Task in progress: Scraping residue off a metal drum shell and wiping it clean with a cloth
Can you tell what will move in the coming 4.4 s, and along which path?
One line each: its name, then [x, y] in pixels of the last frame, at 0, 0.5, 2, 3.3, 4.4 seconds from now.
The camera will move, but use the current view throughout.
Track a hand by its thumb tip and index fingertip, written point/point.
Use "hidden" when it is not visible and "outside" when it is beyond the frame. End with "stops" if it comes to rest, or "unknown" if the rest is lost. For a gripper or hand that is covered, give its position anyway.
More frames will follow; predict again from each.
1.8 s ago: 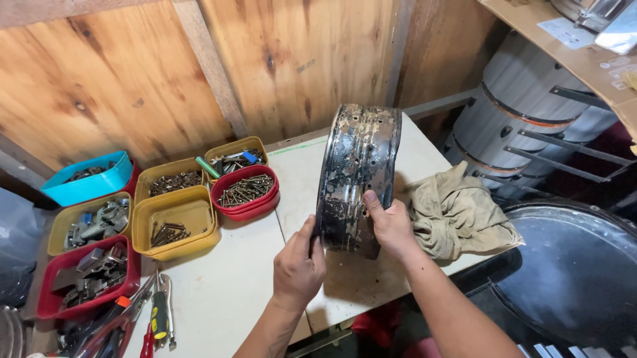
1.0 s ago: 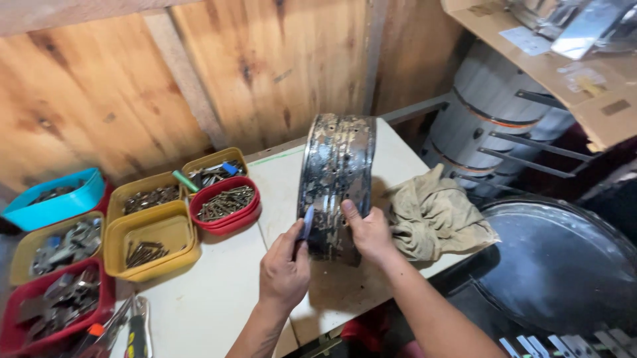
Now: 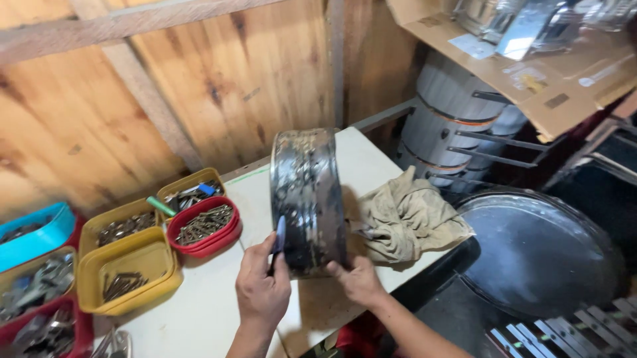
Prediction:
metal drum shell with peeling black paint: [308, 201] [313, 206] [312, 199] [310, 199] [312, 183]
knife with striped handle: [277, 249] [283, 257] [283, 266] [300, 275] [295, 292]
left hand: [278, 257]/[274, 235] [286, 267]/[281, 243] [287, 273]/[280, 248] [307, 291]/[303, 257] [297, 306]/[295, 278]
right hand: [329, 263]/[330, 264] [340, 227]/[354, 248] [334, 208]/[333, 227] [331, 208]/[343, 231] [337, 228]/[346, 242]

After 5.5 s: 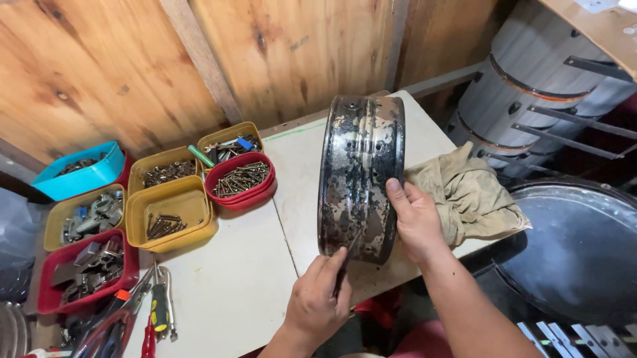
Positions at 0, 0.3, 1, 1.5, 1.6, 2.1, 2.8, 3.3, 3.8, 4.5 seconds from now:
knife with striped handle: [343, 265] [344, 272] [355, 259] [351, 256] [351, 261] [355, 248] [356, 250] [354, 247] stops
left hand: [344, 276]/[344, 250] [346, 278]/[349, 245] [352, 275]/[354, 247] [349, 270]/[353, 242] [349, 271]/[352, 241] [356, 260]/[356, 234] [353, 263]/[357, 235] [350, 261]/[352, 242] [350, 259]/[353, 238] [348, 258]/[350, 235]
right hand: [391, 182]/[383, 195] [387, 200]/[389, 221] [360, 248]/[371, 220] [360, 244]/[371, 217] [361, 244]/[371, 219] [362, 238]/[368, 218] [362, 241]/[372, 220] [353, 236]/[370, 215] [356, 231]/[371, 217] [357, 237]/[375, 213]

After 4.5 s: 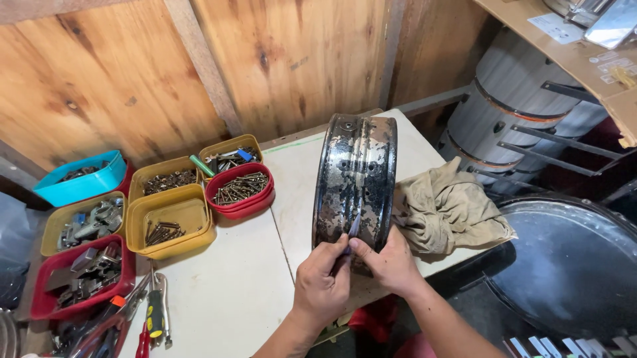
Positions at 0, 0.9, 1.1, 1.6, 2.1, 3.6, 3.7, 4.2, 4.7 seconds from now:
knife with striped handle: [348, 245] [351, 264] [324, 247] [323, 266] [326, 232] [327, 224] [328, 229] [328, 235] [341, 247]
left hand: [344, 258]/[347, 236] [344, 274]/[361, 254] [328, 257]/[333, 242] [325, 275]/[342, 255] [323, 244]/[337, 217] [331, 234]/[347, 213] [330, 234]/[347, 214] [331, 240]/[347, 221] [339, 249]/[348, 227]
right hand: [353, 240]/[370, 218] [365, 263]/[368, 230] [379, 263]/[375, 239] [380, 248]/[373, 240] [372, 247]/[367, 232] stops

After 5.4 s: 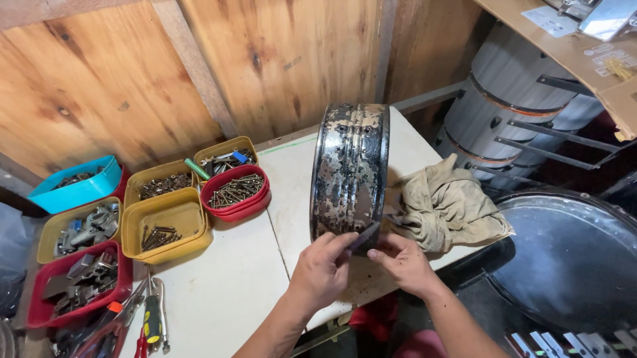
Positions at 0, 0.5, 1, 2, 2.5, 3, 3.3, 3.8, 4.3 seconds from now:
knife with striped handle: [344, 252] [338, 245] [346, 244] [335, 237] [323, 219] [323, 225] [329, 231] [326, 235] [330, 239]
left hand: [341, 254]/[353, 231] [336, 247]/[346, 224] [349, 250]/[355, 227] [336, 247]/[350, 222] [328, 225]/[348, 208] [325, 235]/[338, 212] [330, 241]/[343, 218] [332, 244]/[344, 218] [331, 247]/[349, 224]

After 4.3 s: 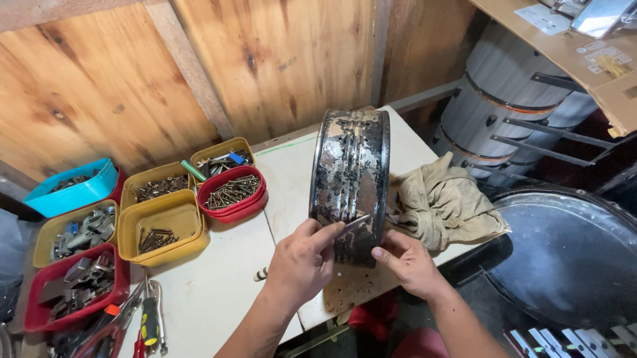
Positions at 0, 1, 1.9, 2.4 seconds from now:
knife with striped handle: [324, 240] [318, 240] [318, 249] [313, 250]
left hand: [326, 248]/[343, 224] [321, 248]/[334, 227] [323, 259]/[340, 237] [321, 261]/[337, 240]
right hand: [371, 248]/[363, 233] [373, 246]/[365, 232] [373, 256]/[364, 244] [374, 259]/[367, 249]

